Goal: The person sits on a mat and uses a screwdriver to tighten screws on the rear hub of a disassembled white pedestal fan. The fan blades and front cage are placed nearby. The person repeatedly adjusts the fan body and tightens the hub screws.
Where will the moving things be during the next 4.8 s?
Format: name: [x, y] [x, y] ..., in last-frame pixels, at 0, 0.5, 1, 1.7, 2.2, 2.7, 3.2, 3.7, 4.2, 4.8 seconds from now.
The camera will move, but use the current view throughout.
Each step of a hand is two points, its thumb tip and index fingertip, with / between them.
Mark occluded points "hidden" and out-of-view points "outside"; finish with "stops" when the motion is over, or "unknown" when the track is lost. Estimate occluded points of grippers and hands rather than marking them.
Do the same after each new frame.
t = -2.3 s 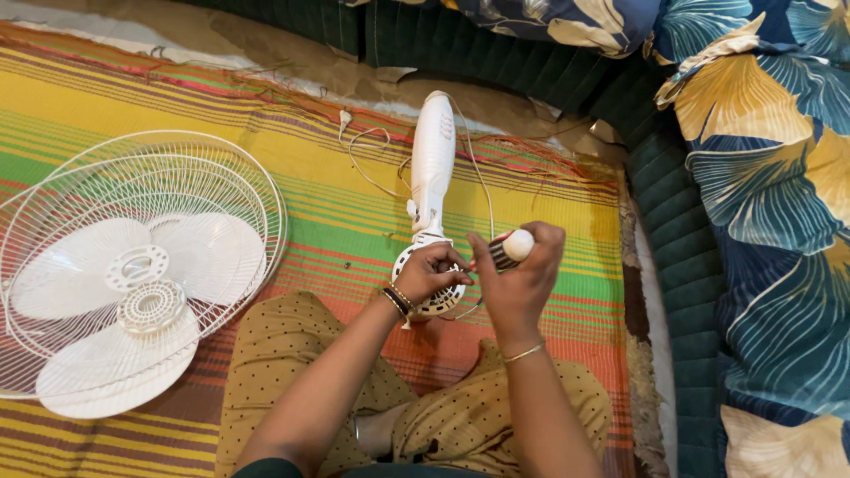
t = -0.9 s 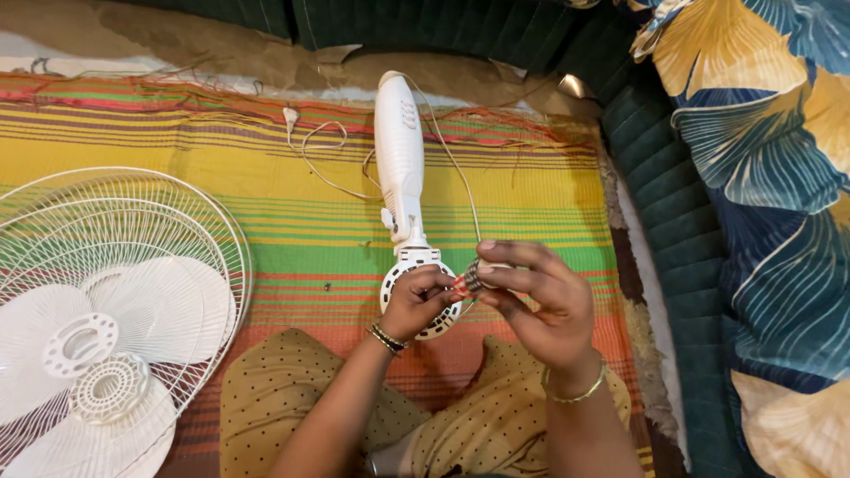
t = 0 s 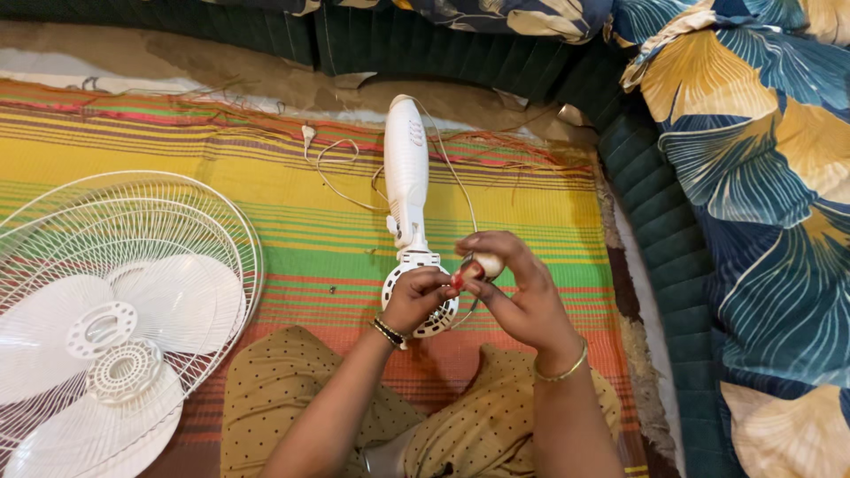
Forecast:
screwdriver with stars-and-stripes handle: [467, 274] [483, 273] [497, 269] [541, 273] [546, 268] [533, 224] [473, 260] [470, 262] stops
left hand: [455, 293]/[457, 285] [446, 276]/[452, 264] [402, 281]/[368, 258] [318, 260]/[329, 240] [329, 295]/[321, 289] [331, 296]/[325, 292] [341, 276]/[337, 276] [385, 309]/[382, 306] [393, 305]/[387, 302] [398, 309]/[390, 300]
right hand: [463, 278]/[472, 241] [472, 246]/[519, 241] [502, 242]/[539, 240] [579, 227]/[573, 230] [597, 228]/[591, 235] [576, 225]/[570, 235] [466, 282]/[475, 268] [439, 260]/[443, 238] [432, 293]/[428, 292] [423, 297]/[421, 288]

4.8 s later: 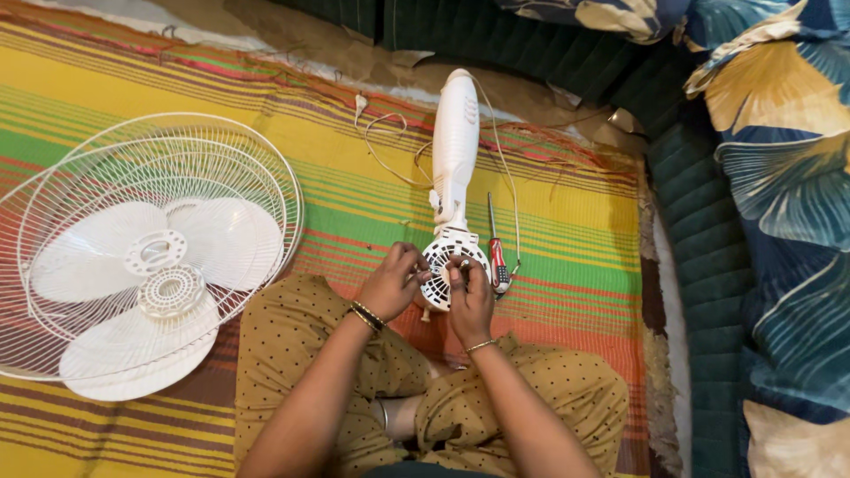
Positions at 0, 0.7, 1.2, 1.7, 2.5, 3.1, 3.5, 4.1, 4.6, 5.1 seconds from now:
right hand: [455, 268]/[453, 260] [444, 275]/[448, 265] [452, 296]/[452, 271] [452, 299]/[449, 272] [449, 295]/[449, 271] [449, 293]/[449, 269] [443, 288]/[450, 272] [440, 283]/[448, 271] [443, 283]/[448, 273] [448, 282]/[451, 269]

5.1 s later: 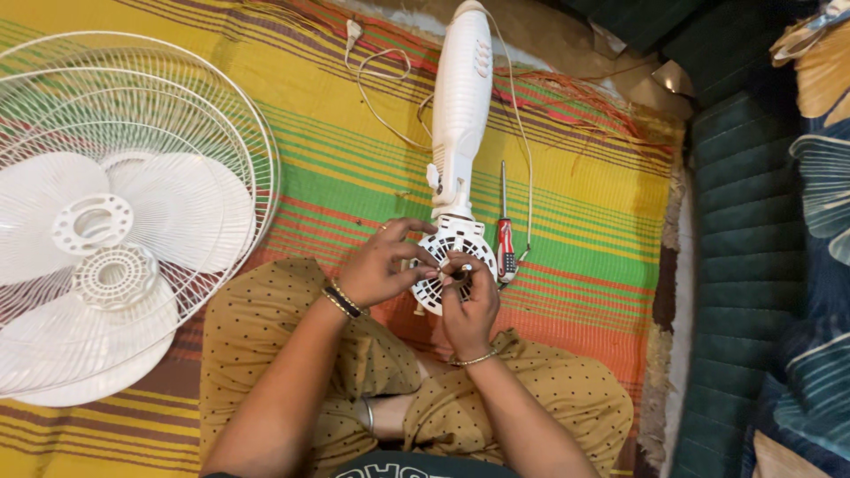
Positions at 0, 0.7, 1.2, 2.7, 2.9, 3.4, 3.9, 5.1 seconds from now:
left hand: [429, 276]/[431, 266] [423, 279]/[424, 264] [424, 279]/[425, 261] [423, 269]/[431, 254] [423, 268]/[429, 227] [425, 267]/[420, 229] [433, 250]/[427, 219] [427, 251]/[429, 216]

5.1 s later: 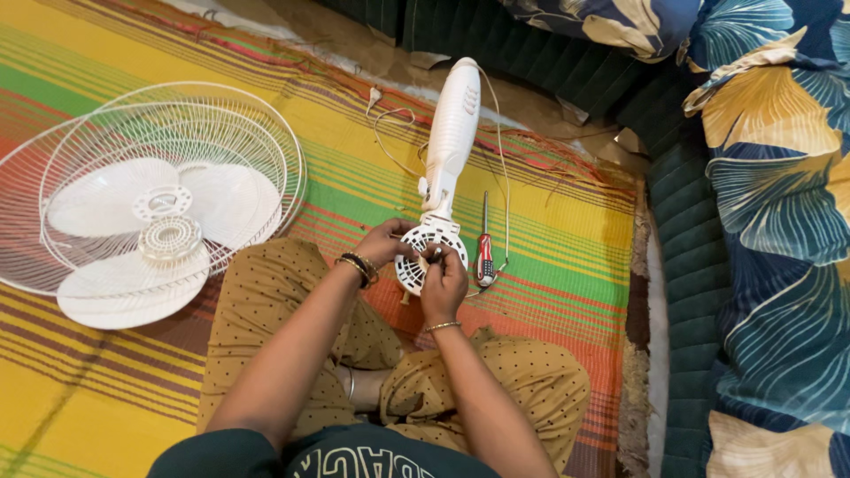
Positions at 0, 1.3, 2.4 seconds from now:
screwdriver with stars-and-stripes handle: [485, 243] [496, 253] [435, 253]
white fan body with motor housing: [441, 190] [424, 194] [424, 193]
left hand: [412, 254]/[416, 229] [398, 258]/[406, 237] [393, 258]/[406, 236]
right hand: [438, 262]/[429, 250] [494, 267]/[507, 265] [440, 262]/[485, 248]

